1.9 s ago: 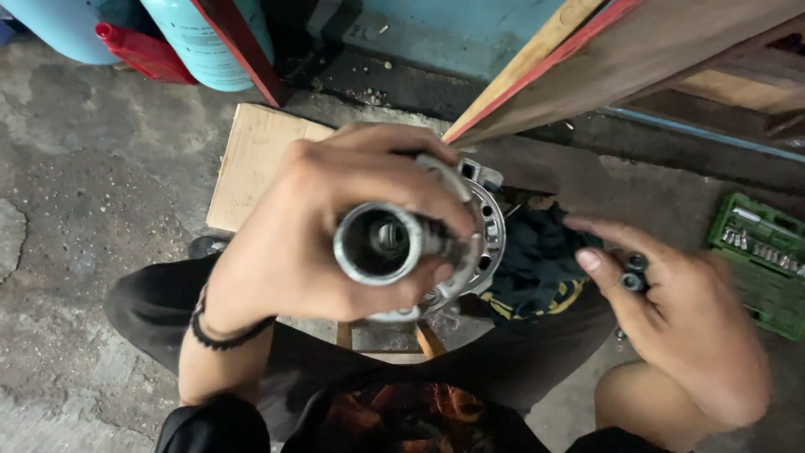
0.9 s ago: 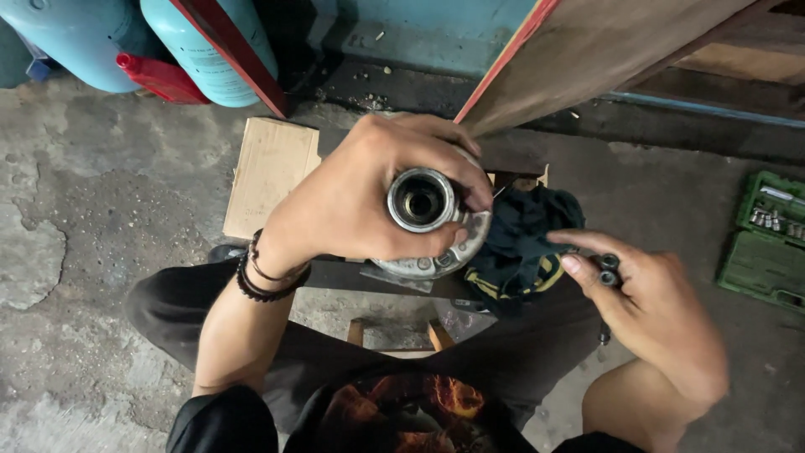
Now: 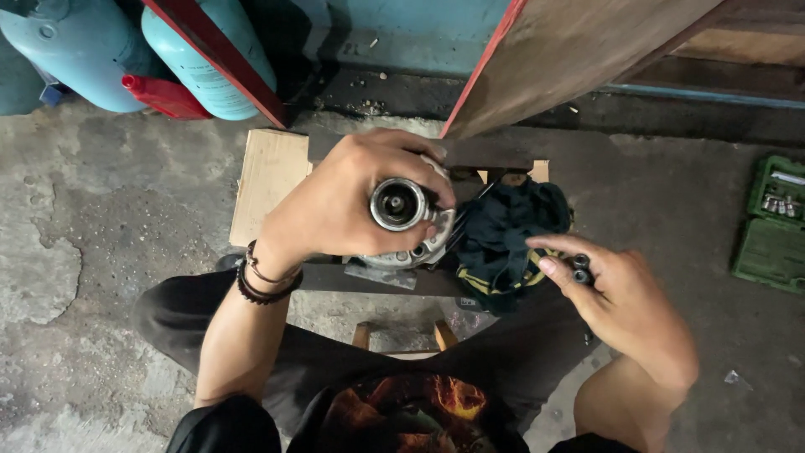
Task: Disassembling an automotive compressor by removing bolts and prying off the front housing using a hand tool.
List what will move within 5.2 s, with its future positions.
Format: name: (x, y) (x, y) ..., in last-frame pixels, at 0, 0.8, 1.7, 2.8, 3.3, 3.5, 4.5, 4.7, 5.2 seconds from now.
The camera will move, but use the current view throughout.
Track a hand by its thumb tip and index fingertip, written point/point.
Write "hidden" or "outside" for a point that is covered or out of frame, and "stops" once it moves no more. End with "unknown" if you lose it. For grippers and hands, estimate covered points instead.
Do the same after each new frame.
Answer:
silver compressor front housing: (401, 210) (404, 210) (409, 207) (421, 230) (426, 236) (430, 236) (421, 228) stops
metal compressor body: (396, 267) (396, 267) (396, 267) (406, 200) (397, 205) (398, 206) (393, 205) stops
bunch of long dark bolts: (582, 274) (570, 274) (567, 283) (509, 296) (522, 289) (529, 287) (511, 283) stops
left hand: (421, 233)/(442, 206) (421, 229)/(445, 202) (431, 233)/(452, 198) (423, 298)/(397, 171) (417, 301)/(396, 176) (417, 301)/(390, 172) (420, 296)/(396, 175) stops
right hand: (545, 268)/(531, 247) (535, 270)/(520, 247) (528, 278)/(512, 251) (457, 287)/(480, 229) (460, 294)/(489, 237) (468, 298)/(495, 241) (446, 289)/(476, 228) (444, 288)/(472, 226) (443, 291)/(470, 231)

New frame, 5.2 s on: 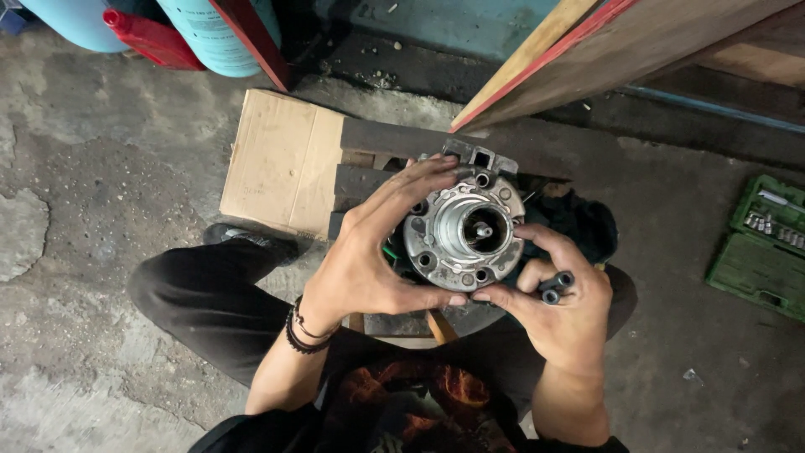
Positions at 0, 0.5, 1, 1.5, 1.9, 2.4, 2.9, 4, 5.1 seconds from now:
silver compressor front housing: (465, 229) (465, 230) (463, 233) (457, 219) (460, 209) (458, 213) (458, 214) (453, 216) (530, 259)
metal compressor body: (463, 215) (462, 218) (460, 220) (455, 216) (456, 213) (455, 216) (455, 216) (449, 218) (429, 244)
bunch of long dark bolts: (556, 288) (557, 288) (556, 290) (538, 266) (537, 251) (534, 251) (534, 250) (531, 253) (582, 320)
left hand: (465, 303)/(459, 179) (463, 302)/(457, 183) (462, 304)/(457, 191) (445, 299)/(442, 140) (449, 277)/(470, 157) (446, 275)/(472, 163) (445, 278)/(476, 163) (443, 279)/(481, 195) (483, 380)/(606, 287)
right hand: (478, 290)/(514, 232) (481, 291)/(514, 234) (481, 294)/(514, 234) (463, 295)/(525, 203) (465, 281)/(505, 179) (461, 280)/(504, 180) (463, 284)/(505, 181) (459, 284)/(503, 179) (624, 245)/(577, 223)

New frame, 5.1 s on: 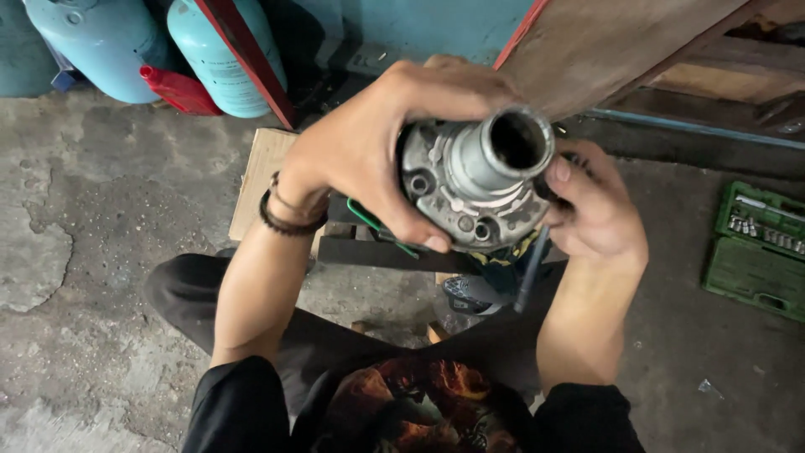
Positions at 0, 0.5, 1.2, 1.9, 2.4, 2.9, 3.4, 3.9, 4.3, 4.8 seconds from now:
silver compressor front housing: (484, 174) (505, 122) (449, 141) (446, 154) (444, 157) (447, 155) (443, 165) (441, 168) (443, 164) (440, 160)
bunch of long dark bolts: (541, 245) (490, 248) (508, 231) (510, 222) (507, 210) (508, 199) (506, 206) (512, 188) (515, 188) (500, 195)
left hand: (448, 253)/(522, 150) (461, 157)/(456, 64) (419, 94)/(435, 74) (407, 122)/(427, 102) (403, 143)/(410, 118) (407, 143)/(406, 117) (400, 154)/(407, 128) (400, 160)/(403, 136) (399, 154)/(407, 125) (396, 150)/(399, 160)
right hand: (560, 170)/(529, 168) (549, 173)/(511, 150) (505, 156)/(495, 158) (505, 152)/(495, 163) (499, 129)/(505, 157) (496, 119)/(500, 150) (493, 138)/(490, 167) (494, 142)/(487, 167) (501, 132)/(492, 167) (500, 128)/(490, 168)

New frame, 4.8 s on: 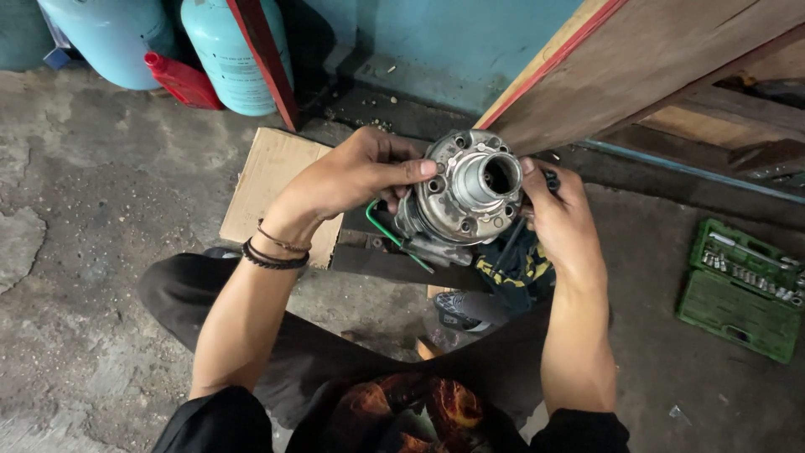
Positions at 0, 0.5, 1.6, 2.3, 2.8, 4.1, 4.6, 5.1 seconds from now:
bunch of long dark bolts: (522, 223) (517, 219) (517, 213) (519, 204) (519, 202) (531, 230) (524, 212) (521, 206)
left hand: (433, 173)/(430, 182) (432, 172)/(411, 193) (427, 171)/(427, 171) (423, 155)/(438, 155) (425, 154)/(443, 140) (424, 180)/(428, 156) (418, 163)/(417, 181) (427, 174)/(411, 194)
right hand: (527, 159)/(515, 196) (514, 154)/(508, 191) (516, 150)/(514, 190) (511, 134)/(509, 170) (508, 140)/(505, 170) (511, 169)/(523, 196) (494, 137)/(503, 173) (487, 150)/(507, 180)

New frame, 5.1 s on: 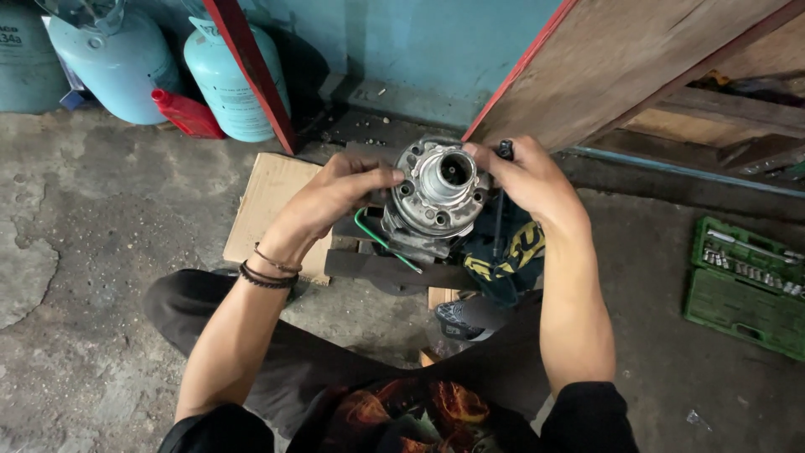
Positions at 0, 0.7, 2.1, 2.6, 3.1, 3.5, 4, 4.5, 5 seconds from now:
bunch of long dark bolts: (501, 201) (500, 195) (505, 164) (506, 168) (505, 168) (506, 169) (508, 175) stops
left hand: (406, 172)/(394, 192) (408, 188)/(396, 201) (400, 184)/(426, 146) (436, 222)/(433, 140) (448, 246)/(433, 144) (446, 245)/(433, 144) (442, 246)/(438, 143) stops

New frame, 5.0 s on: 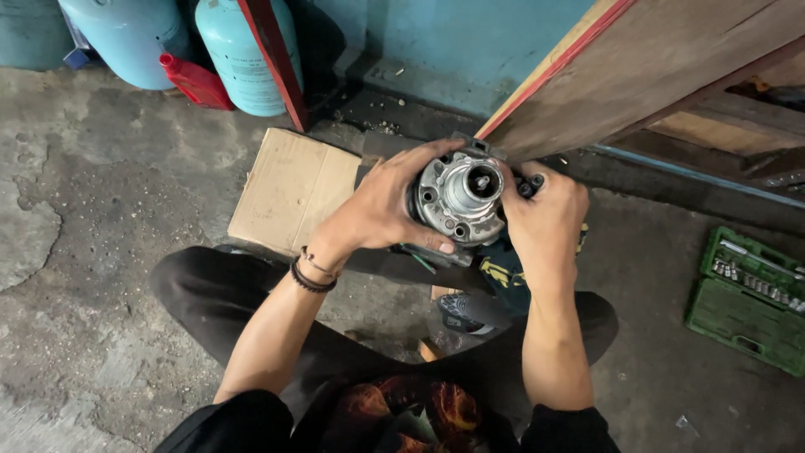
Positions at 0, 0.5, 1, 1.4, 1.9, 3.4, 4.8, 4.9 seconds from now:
silver compressor front housing: (464, 196) (464, 186) (464, 185) (464, 184) (458, 181) (462, 189) (463, 184) (468, 183)
metal compressor body: (444, 247) (439, 239) (439, 239) (439, 239) (439, 239) (442, 222) (444, 226) (448, 223)
bunch of long dark bolts: (528, 186) (527, 177) (526, 175) (524, 178) (523, 164) (495, 109) (497, 91) (490, 89)
left hand: (455, 259)/(461, 145) (427, 191)/(458, 143) (446, 155)/(474, 140) (447, 154)/(478, 141) (389, 154)/(458, 132) (470, 248)/(428, 128) (476, 243)/(437, 113) (488, 236)/(450, 116)
right hand: (498, 169)/(510, 196) (499, 158)/(503, 169) (502, 162)/(505, 161) (500, 165)/(508, 165) (492, 150)/(494, 146) (488, 87)/(495, 92) (477, 81)/(490, 99) (469, 80)/(483, 94)

